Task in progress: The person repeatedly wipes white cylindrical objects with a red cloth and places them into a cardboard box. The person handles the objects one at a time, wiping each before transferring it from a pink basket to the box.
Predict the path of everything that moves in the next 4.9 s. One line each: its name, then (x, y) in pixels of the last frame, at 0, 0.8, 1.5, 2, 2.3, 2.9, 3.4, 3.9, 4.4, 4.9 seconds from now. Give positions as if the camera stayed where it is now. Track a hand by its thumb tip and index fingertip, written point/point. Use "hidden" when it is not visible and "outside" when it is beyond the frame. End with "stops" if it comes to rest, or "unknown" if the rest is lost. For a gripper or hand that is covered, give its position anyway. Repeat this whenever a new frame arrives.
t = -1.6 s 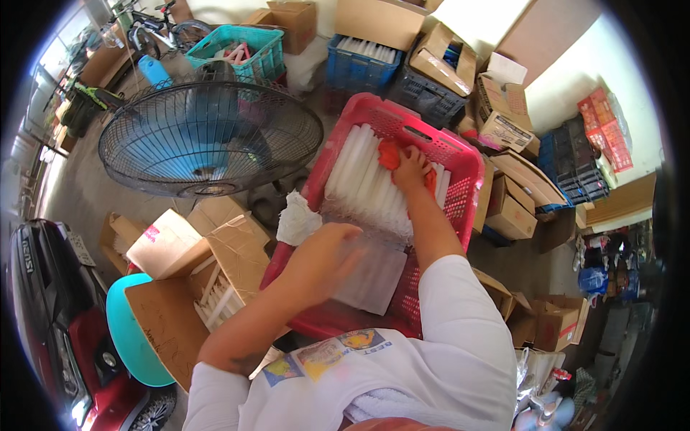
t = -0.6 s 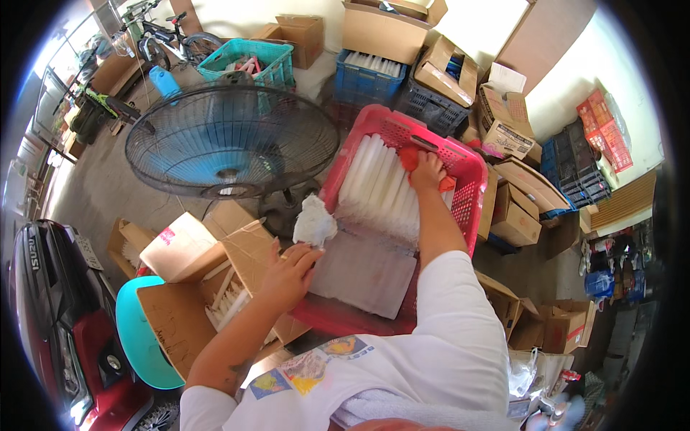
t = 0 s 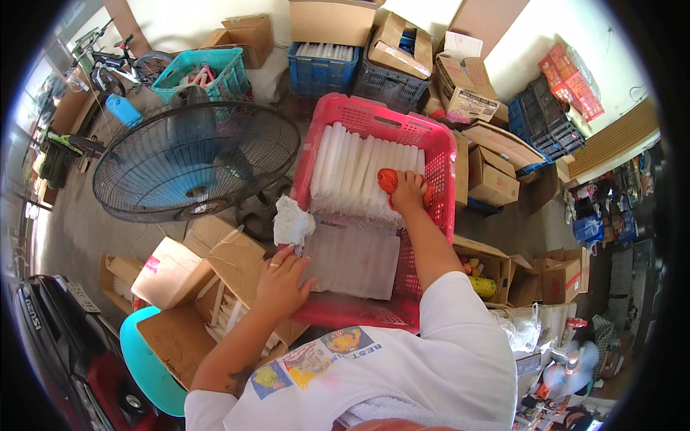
red-orange cloth: (397, 183) (356, 180) (370, 186) (377, 143) (380, 215) (417, 280) (403, 275) (408, 272) stops
bunch of white candles: hidden hidden hidden hidden hidden (361, 163) (361, 163) (350, 184) (358, 175) (365, 172)
left hand: (312, 281)/(309, 262) (306, 274)/(305, 262) (306, 276)/(307, 264) (304, 274)/(305, 261) (309, 272)/(307, 255) (374, 188)/(347, 179) (372, 188)/(360, 191) (352, 201)/(349, 202) (349, 171)/(363, 187) (378, 178)/(376, 178)
right hand: (396, 191)/(399, 174) (325, 174)/(329, 152) (341, 191)/(336, 173) (348, 133)/(348, 116) (390, 217)/(391, 193) (404, 273)/(412, 251) (385, 277)/(392, 258) (388, 270)/(395, 252) (392, 274)/(400, 259) (392, 275)/(399, 261)

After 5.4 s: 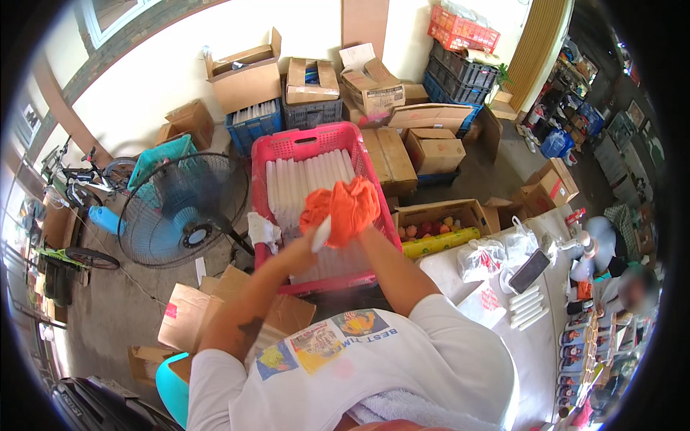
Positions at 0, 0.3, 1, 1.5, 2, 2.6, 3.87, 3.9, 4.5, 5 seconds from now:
red-orange cloth: (343, 209) (355, 230) (336, 224) (338, 214) (334, 187) (363, 223) (361, 239) (362, 238) (345, 206) (342, 233)
bunch of white candles: (321, 233) (302, 220) (299, 194) (321, 218) (313, 231) (227, 330) hidden hidden hidden hidden
bunch of white candles: hidden hidden hidden hidden hidden hidden (312, 183) (312, 183) (327, 229) (302, 195)
left hand: (314, 256)/(317, 226) (288, 221)/(293, 214) (319, 198)/(320, 195) (330, 219)/(322, 199) (330, 231)/(322, 215) (230, 320)/(215, 320) (323, 199)/(310, 196) (324, 199)/(312, 196) (317, 256)/(317, 241) (329, 206)/(329, 201)
right hand: (331, 206)/(336, 196) (333, 233)/(329, 224) (317, 222)/(317, 213) (323, 213)/(322, 209) (318, 179)/(316, 175) (354, 228)/(355, 216) (342, 243)/(341, 236) (342, 242)/(342, 236) (326, 203)/(327, 199) (336, 220)/(343, 219)

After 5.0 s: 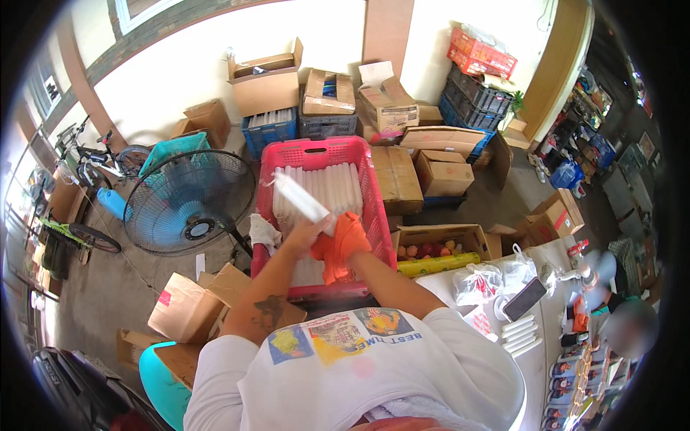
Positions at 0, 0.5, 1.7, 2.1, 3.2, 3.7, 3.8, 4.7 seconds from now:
red-orange cloth: (341, 244) (341, 221) (350, 226) (364, 203) (367, 246) (346, 204) (342, 207) (339, 222)
bunch of white candles: (305, 201) (334, 204) (236, 337) hidden hidden hidden hidden hidden
bunch of white candles: hidden hidden hidden hidden (331, 184) (329, 235) (317, 232) (327, 185)
left hand: (329, 215)/(330, 211) (334, 236)/(329, 222) (250, 339)/(233, 342) (242, 267)/(228, 256) (335, 198)/(329, 200) (328, 257)/(321, 245) (311, 253)/(310, 240) (317, 232)/(314, 216)
right hand: (336, 230)/(343, 230) (319, 213)/(323, 199) (354, 215)/(354, 208) (356, 205)/(353, 192) (361, 249)/(356, 237) (328, 207)/(332, 196) (326, 223)/(326, 209) (321, 201)/(322, 205)

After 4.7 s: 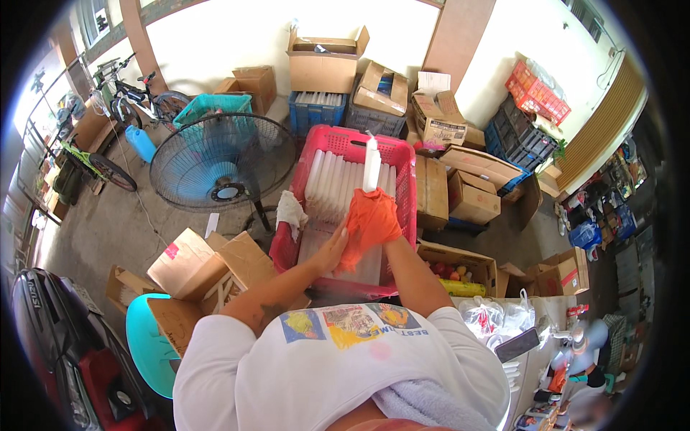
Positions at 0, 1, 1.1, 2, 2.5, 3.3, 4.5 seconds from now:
red-orange cloth: (371, 222) (378, 205) (380, 204) (380, 225) (366, 216) (377, 210) (380, 213)
bunch of white candles: (370, 183) (354, 231) (351, 229) (325, 219) (345, 249) (362, 208) (221, 299)
left hand: (348, 227)/(347, 209) (360, 246)/(355, 246) (355, 242)/(350, 236) (329, 235)/(326, 228) (351, 251)/(350, 224) (361, 221)/(352, 202) (223, 285)/(225, 284)
right hand: (360, 197)/(359, 201) (376, 185)/(382, 181) (370, 183)/(375, 185) (361, 233)/(366, 227) (353, 199)/(360, 199) (356, 203)/(359, 195) (364, 227)/(356, 221)

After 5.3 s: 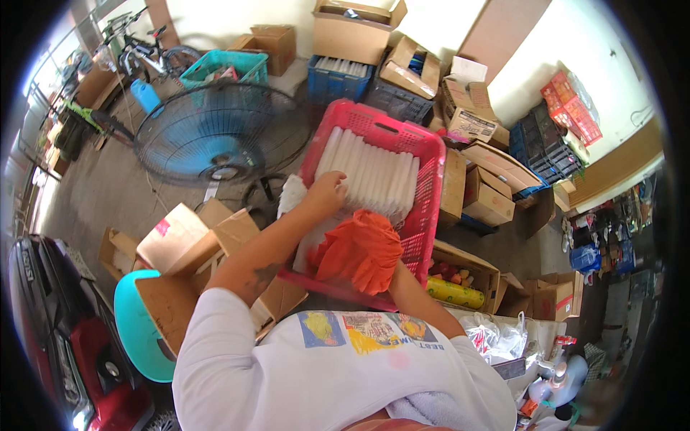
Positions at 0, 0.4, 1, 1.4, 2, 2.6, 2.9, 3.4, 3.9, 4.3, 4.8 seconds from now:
red-orange cloth: (359, 251) (391, 246) (381, 209) (379, 227) (374, 230) (398, 186) (389, 200) (387, 193) (404, 206) (418, 197) (402, 192)
bunch of white candles: hidden (346, 156) hidden hidden (378, 175) (358, 231) (359, 239) (351, 240) (355, 198) (383, 216) (397, 167)
left hand: (344, 187)/(342, 175) (351, 177)/(334, 162) (370, 245)/(367, 224) (342, 233)/(350, 213) (393, 205)/(393, 184) (390, 232)/(379, 193) (373, 251)/(370, 226) (361, 260)/(366, 236) (358, 231)/(347, 200) (369, 233)/(358, 203) (350, 189)/(347, 172)
right hand: (364, 224)/(365, 210) (375, 241)/(375, 227) (384, 206)/(387, 197) (394, 209)/(382, 204) (395, 208)/(379, 193) (397, 174)/(410, 163) (394, 182)/(396, 173) (389, 184)/(391, 168) (412, 197)/(405, 180) (431, 181)/(421, 172) (386, 184)/(387, 175)

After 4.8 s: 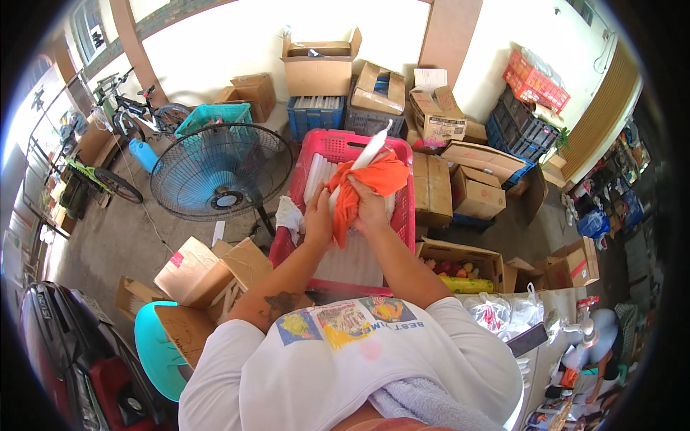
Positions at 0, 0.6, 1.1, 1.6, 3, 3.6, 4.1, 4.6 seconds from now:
red-orange cloth: (367, 183) (362, 195) (360, 197) (334, 236) (386, 247) (402, 203) (362, 228) (361, 226)
bunch of white candles: (360, 166) (343, 211) (335, 216) (307, 231) (259, 308) hidden hidden hidden
left hand: (325, 191)/(323, 181) (359, 206)/(359, 193) (354, 228)/(350, 201) (318, 225)/(328, 218) (271, 308)/(267, 305) (285, 246)/(285, 247) (317, 188)/(307, 181) (320, 193)/(312, 189)
right hand: (351, 179)/(352, 173) (353, 177)/(355, 170) (362, 183)/(358, 179) (327, 245)/(324, 229) (411, 217)/(390, 217) (442, 190)/(407, 180) (390, 206)/(359, 210) (387, 205)/(359, 206)

